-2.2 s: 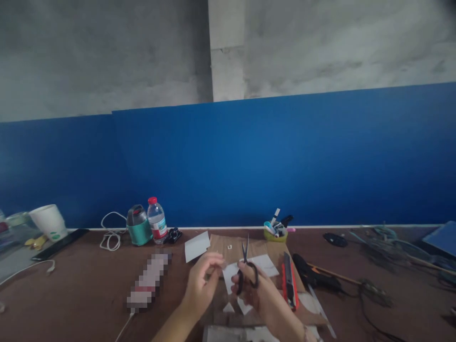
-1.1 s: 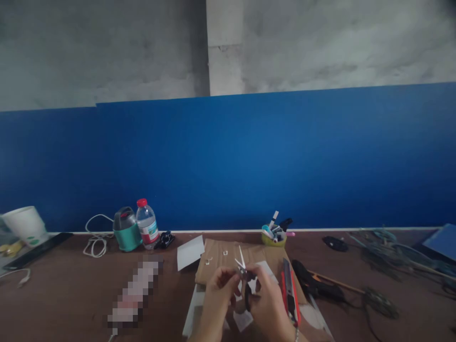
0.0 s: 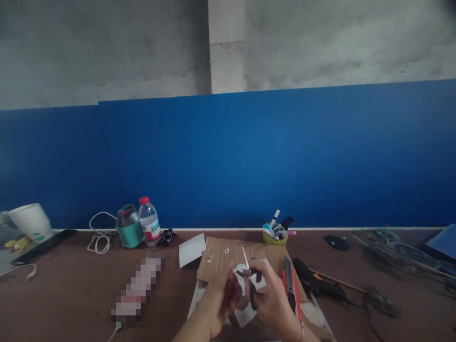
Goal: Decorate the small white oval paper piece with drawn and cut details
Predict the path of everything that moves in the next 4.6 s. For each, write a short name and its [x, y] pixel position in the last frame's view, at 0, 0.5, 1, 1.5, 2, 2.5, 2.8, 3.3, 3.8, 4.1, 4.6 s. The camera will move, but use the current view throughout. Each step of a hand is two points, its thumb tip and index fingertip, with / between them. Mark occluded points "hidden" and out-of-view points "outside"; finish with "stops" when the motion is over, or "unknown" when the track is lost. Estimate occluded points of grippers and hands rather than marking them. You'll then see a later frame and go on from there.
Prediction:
black-handled scissors: [250, 275] [244, 276] [236, 280] [235, 287] [231, 287] [231, 288] [232, 288] [231, 288] [232, 287] [234, 285] [236, 287]
tiny brown paper snippet: [234, 271] [223, 257] [224, 258] [223, 255] [222, 257] [221, 257] [221, 258] [221, 260] [223, 260] [221, 262] [214, 252]
left hand: [235, 265]/[236, 282] [225, 256]/[225, 264] [225, 259]/[225, 266] [220, 255]/[223, 248] [218, 258]/[221, 251] [219, 258]/[221, 250] [219, 257]/[220, 250] [220, 259]/[221, 253] [223, 259]/[225, 254] [222, 258]/[223, 252] [214, 253]/[212, 243]
right hand: [253, 288]/[246, 272] [237, 282]/[238, 276] [232, 294]/[232, 287] [229, 298]/[229, 291] [225, 302]/[227, 294] [224, 300]/[226, 294] [224, 298]/[226, 295] [221, 297]/[225, 295] [222, 295]/[227, 295] [225, 291]/[228, 292] [229, 298]/[232, 300]

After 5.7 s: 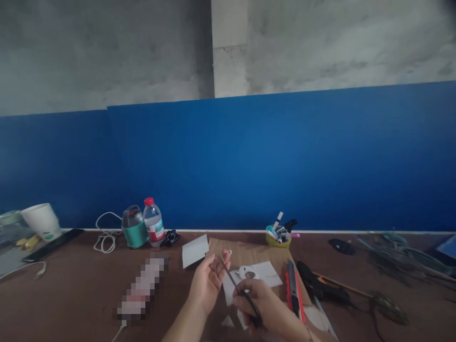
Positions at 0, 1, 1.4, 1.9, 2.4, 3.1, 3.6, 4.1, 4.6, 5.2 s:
black-handled scissors: [238, 289] [239, 288] [239, 287] [239, 287] [240, 287] [238, 285] [239, 286] [257, 276] [262, 274] [261, 262]
tiny brown paper snippet: [217, 256] [225, 258] [225, 259] [224, 259] [224, 259] [224, 260] [225, 262] [225, 260] [231, 256] [237, 264]
left hand: [217, 256]/[220, 252] [224, 260]/[226, 253] [224, 261]/[227, 254] [224, 261]/[226, 254] [224, 261]/[226, 254] [223, 261]/[225, 254] [226, 261]/[228, 256] [225, 259]/[225, 256] [234, 271]/[232, 253] [236, 297]/[248, 267]
right hand: [233, 300]/[234, 301] [230, 296]/[232, 297] [231, 293]/[233, 295] [230, 294]/[231, 296] [230, 292]/[231, 296] [229, 293]/[233, 296] [230, 294]/[232, 298] [252, 281]/[253, 276] [268, 284]/[264, 271] [242, 287]/[238, 286]

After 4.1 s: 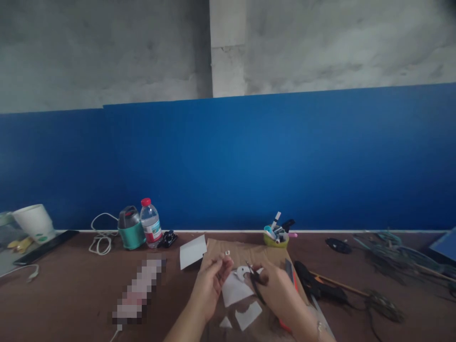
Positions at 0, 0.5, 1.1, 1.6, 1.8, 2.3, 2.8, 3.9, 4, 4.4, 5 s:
black-handled scissors: [254, 276] [259, 274] [258, 262] stops
tiny brown paper snippet: [222, 260] [229, 256] [234, 264] [239, 271] [239, 274] [230, 274] [239, 270] stops
left hand: [222, 259]/[223, 256] [231, 270]/[230, 253] [234, 297]/[245, 266] [237, 275]/[240, 276] [235, 275]/[238, 277] [225, 275]/[229, 278] [233, 274]/[236, 275] [234, 278]/[239, 281] [234, 278]/[238, 282] [230, 276]/[234, 280] [235, 275]/[240, 274]
right hand: [249, 280]/[251, 276] [265, 283]/[262, 270] [240, 286]/[236, 286] [241, 272]/[240, 280] [242, 273]/[241, 281] [244, 303]/[240, 309] [242, 269]/[238, 274] [246, 279]/[242, 284] [246, 280]/[242, 286] [245, 279]/[242, 283] [246, 279]/[239, 276]

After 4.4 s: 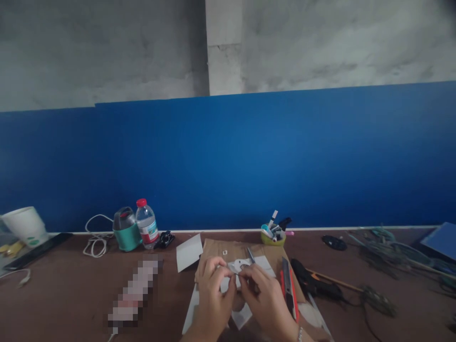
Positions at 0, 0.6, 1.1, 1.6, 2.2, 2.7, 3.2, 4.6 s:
black-handled scissors: [253, 259] [253, 259] [253, 259] [253, 259] [253, 259] [253, 259] [257, 270] hidden
tiny brown paper snippet: [237, 275] [238, 274] [238, 271] [241, 276] [241, 276] [239, 275] [229, 267] [229, 270]
left hand: [228, 277]/[232, 280] [233, 276]/[237, 274] [232, 272]/[237, 273] [237, 279]/[238, 282] [238, 279]/[238, 281] [236, 276]/[236, 282] [229, 268]/[228, 269] [230, 270]/[230, 270]
right hand: [243, 279]/[239, 284] [244, 279]/[237, 276] [245, 276]/[237, 273] [247, 276]/[245, 284] [245, 276]/[244, 281] [243, 276]/[241, 282] [263, 284]/[259, 272] unknown

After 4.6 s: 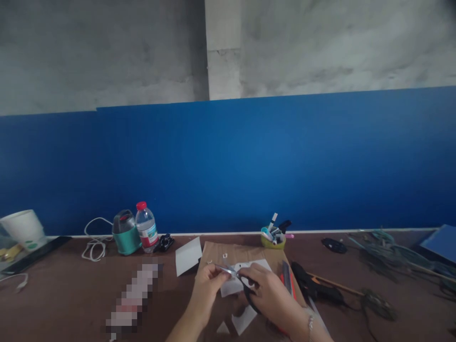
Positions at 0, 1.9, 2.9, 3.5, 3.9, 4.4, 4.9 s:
white oval paper piece with drawn details: [242, 267] [242, 267] [244, 257] [243, 259] [246, 260] [245, 267] [244, 276]
tiny brown paper snippet: [229, 274] [242, 276] [234, 268] [235, 269] [232, 268] [235, 275] [235, 272]
left hand: [229, 273]/[230, 273] [243, 278]/[240, 279] [234, 270]/[233, 275] [235, 270]/[233, 275] [232, 269]/[232, 275] [235, 276]/[237, 283] [236, 273]/[235, 279]

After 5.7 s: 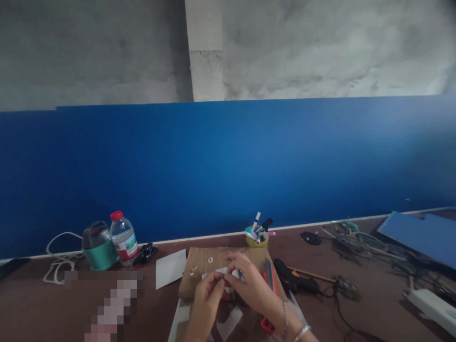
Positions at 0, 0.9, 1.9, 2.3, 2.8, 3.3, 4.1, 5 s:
white oval paper piece with drawn details: [234, 273] [227, 276] [227, 266] [227, 261] stops
black hot glue gun: [293, 280] [293, 280] [293, 280] [289, 280] [291, 263] [244, 296] stops
left hand: [226, 277]/[229, 283] [216, 270]/[217, 276] [219, 265]/[223, 280] [229, 261]/[230, 267] [220, 262]/[220, 268] [214, 260]/[215, 263] stops
right hand: [230, 276]/[227, 281] [233, 273]/[225, 269] [231, 272]/[221, 268] [303, 285]/[288, 269] [304, 279]/[289, 258] [247, 298]/[243, 295] [247, 298]/[245, 298] [247, 296]/[247, 299]

